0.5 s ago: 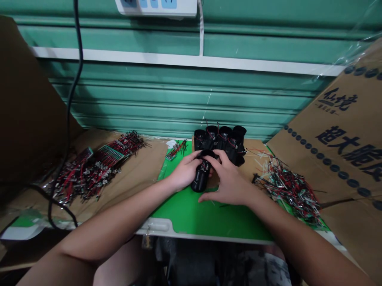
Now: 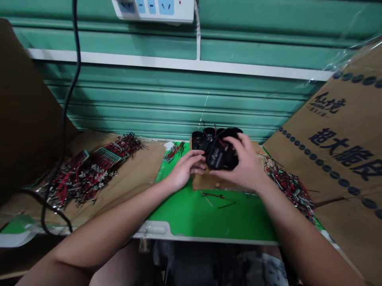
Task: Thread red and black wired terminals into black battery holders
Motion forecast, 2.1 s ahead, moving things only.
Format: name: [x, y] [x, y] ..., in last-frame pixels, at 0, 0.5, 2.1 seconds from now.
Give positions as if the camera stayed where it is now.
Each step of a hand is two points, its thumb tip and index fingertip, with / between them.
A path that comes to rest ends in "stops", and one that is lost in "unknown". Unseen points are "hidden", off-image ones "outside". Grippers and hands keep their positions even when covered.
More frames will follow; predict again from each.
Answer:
black plastic battery holder: [220, 153] [259, 145] [252, 153]
left hand: [203, 156]/[204, 153] [208, 170]/[208, 173] [199, 162]/[198, 160]
right hand: [212, 172]/[223, 140] [249, 160]/[259, 139] [281, 253]/[293, 274]

